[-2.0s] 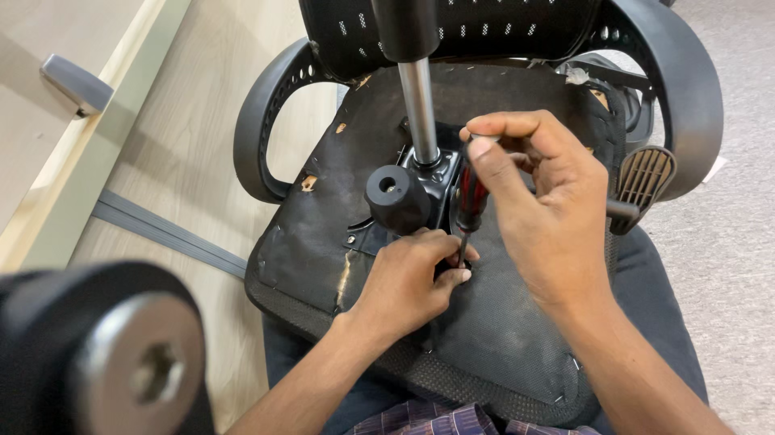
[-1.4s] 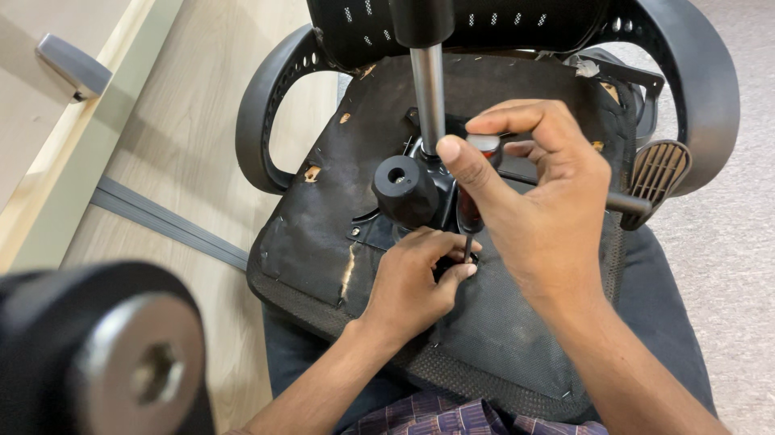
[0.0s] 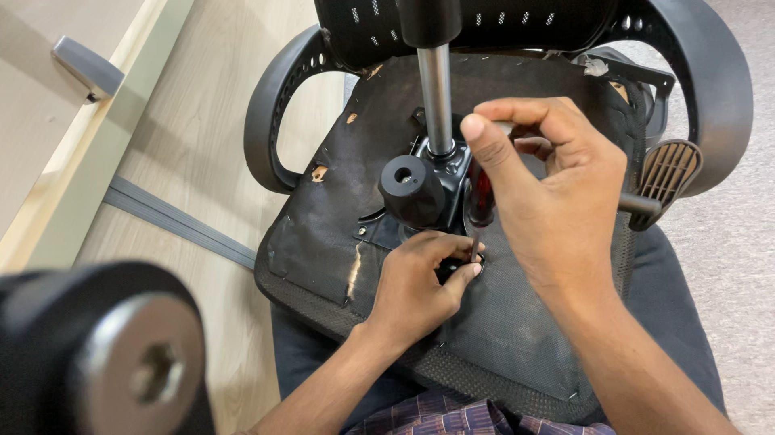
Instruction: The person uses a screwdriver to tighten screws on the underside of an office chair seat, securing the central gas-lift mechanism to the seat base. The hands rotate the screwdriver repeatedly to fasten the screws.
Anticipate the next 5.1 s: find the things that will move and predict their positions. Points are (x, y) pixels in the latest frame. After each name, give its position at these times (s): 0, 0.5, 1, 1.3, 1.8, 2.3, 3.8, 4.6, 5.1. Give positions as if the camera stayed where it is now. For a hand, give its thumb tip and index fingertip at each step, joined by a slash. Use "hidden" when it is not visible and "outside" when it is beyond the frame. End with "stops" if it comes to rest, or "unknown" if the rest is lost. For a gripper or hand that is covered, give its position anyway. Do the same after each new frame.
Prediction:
right hand: (469, 115)/(478, 107) (481, 139)/(487, 108) (481, 141)/(472, 126) (490, 129)/(490, 102) (500, 133)/(493, 105) (488, 138)/(478, 116) (458, 142)/(477, 121) (469, 118)/(485, 106) (448, 135)/(482, 118)

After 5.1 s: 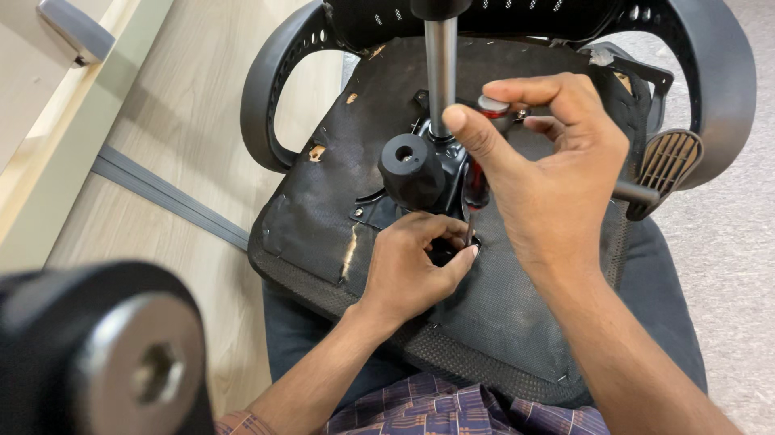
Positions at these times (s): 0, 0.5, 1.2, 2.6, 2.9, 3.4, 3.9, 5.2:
right hand: (451, 116)/(486, 100) (452, 110)/(468, 97) (497, 101)/(487, 100) (458, 127)/(475, 109) (487, 124)/(481, 110) (480, 124)/(472, 109) (493, 111)/(482, 106) (487, 125)/(487, 104)

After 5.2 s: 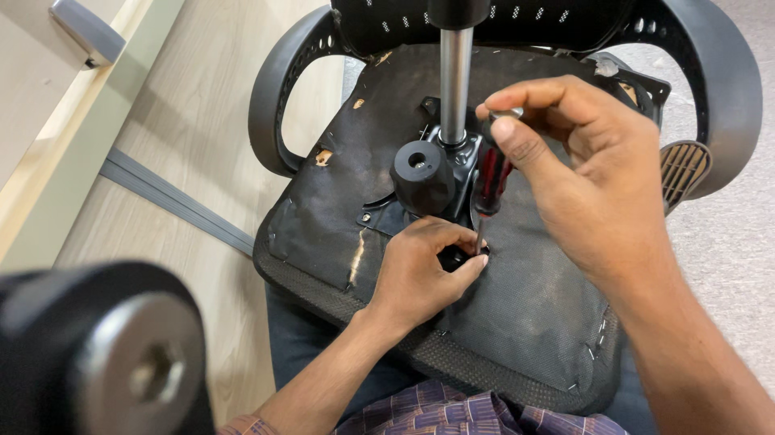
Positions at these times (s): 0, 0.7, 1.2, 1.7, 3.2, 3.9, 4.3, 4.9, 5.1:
red and black handled screwdriver: (490, 181) (496, 188) (493, 190) (500, 188) (501, 182) (498, 192) (505, 193) (492, 185) (491, 184)
right hand: (499, 133)/(498, 112) (480, 115)/(499, 106) (479, 128)/(503, 112) (495, 121)/(511, 110) (527, 116)/(541, 83) (489, 124)/(506, 110) (488, 120)/(511, 107) (490, 128)/(499, 109) (507, 127)/(507, 110)

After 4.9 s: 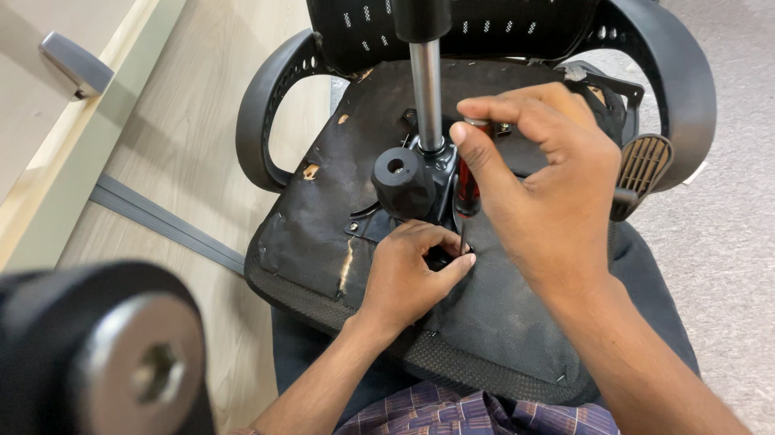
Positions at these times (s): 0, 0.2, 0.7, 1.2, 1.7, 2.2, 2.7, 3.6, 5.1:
red and black handled screwdriver: (467, 187) (467, 186) (468, 185) (469, 196) (456, 187) (466, 188) (452, 193) (463, 182) (482, 167)
left hand: (469, 260)/(460, 254) (469, 257)/(457, 252) (466, 255)/(451, 249) (464, 255)/(447, 252) (465, 258)/(453, 252) (462, 258)/(453, 250) (467, 262)/(454, 250) (472, 258)/(461, 242) (474, 264)/(466, 237)
right hand: (461, 133)/(468, 115) (477, 131)/(476, 116) (483, 136)/(479, 119) (470, 145)/(483, 121) (452, 128)/(455, 113) (441, 126)/(464, 112) (431, 124)/(441, 119) (470, 131)/(456, 121) (438, 144)/(464, 100)

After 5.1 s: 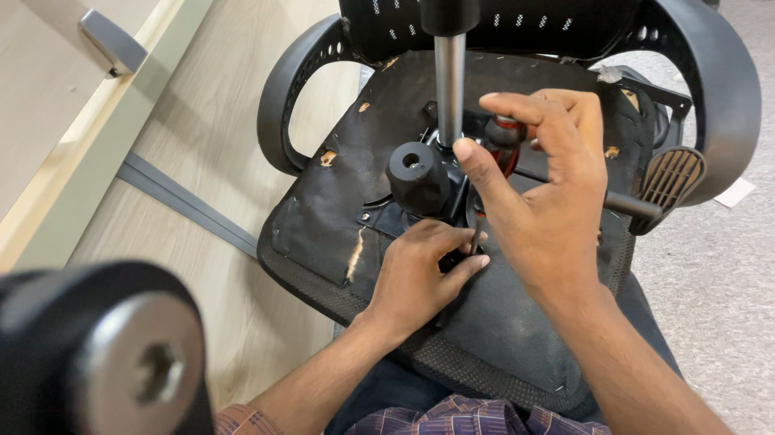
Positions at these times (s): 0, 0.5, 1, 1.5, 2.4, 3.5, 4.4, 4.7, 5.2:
red and black handled screwdriver: (498, 167) (482, 180) (485, 191) (469, 165) (474, 185) (477, 192) stops
left hand: (483, 263)/(477, 235) (480, 257)/(474, 211) (481, 258)/(475, 223) (480, 254)/(473, 229) (476, 256)/(480, 228) (474, 254)/(473, 232) (475, 253)/(471, 222) (477, 252)/(469, 231) (478, 253)/(469, 236)
right hand: (454, 140)/(485, 96) (493, 146)/(494, 112) (476, 128)/(501, 97) (428, 149)/(445, 111) (481, 131)/(483, 104) (480, 131)/(486, 112) (480, 151)/(479, 138) (495, 150)/(493, 109) (461, 144)/(480, 105)

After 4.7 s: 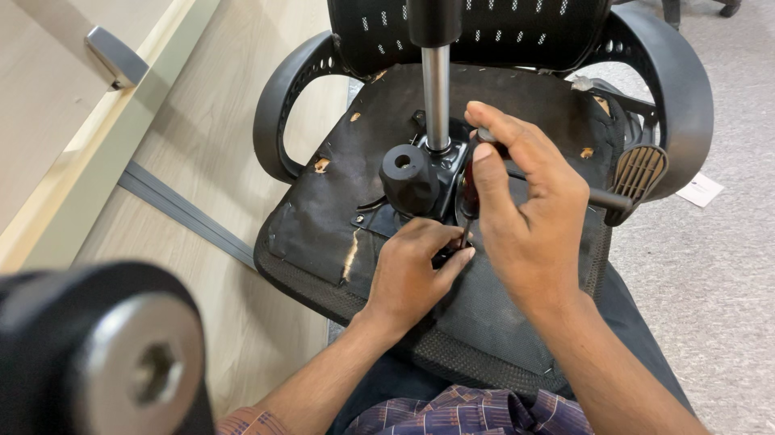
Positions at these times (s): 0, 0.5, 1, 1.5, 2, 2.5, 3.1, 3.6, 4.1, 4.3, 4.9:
red and black handled screwdriver: (470, 191) (465, 191) (479, 172) (465, 162) (447, 184) (460, 176) (455, 189) (459, 192) (470, 167) (459, 196) (455, 190)
right hand: (480, 152)/(477, 115) (450, 148)/(465, 112) (443, 156)/(468, 132) (438, 160)/(457, 125) (444, 164)/(445, 131) (429, 165)/(453, 136) (454, 165)/(449, 127) (459, 163)/(465, 128) (438, 149)/(460, 132) (454, 153)/(466, 133) (445, 143)/(457, 121)

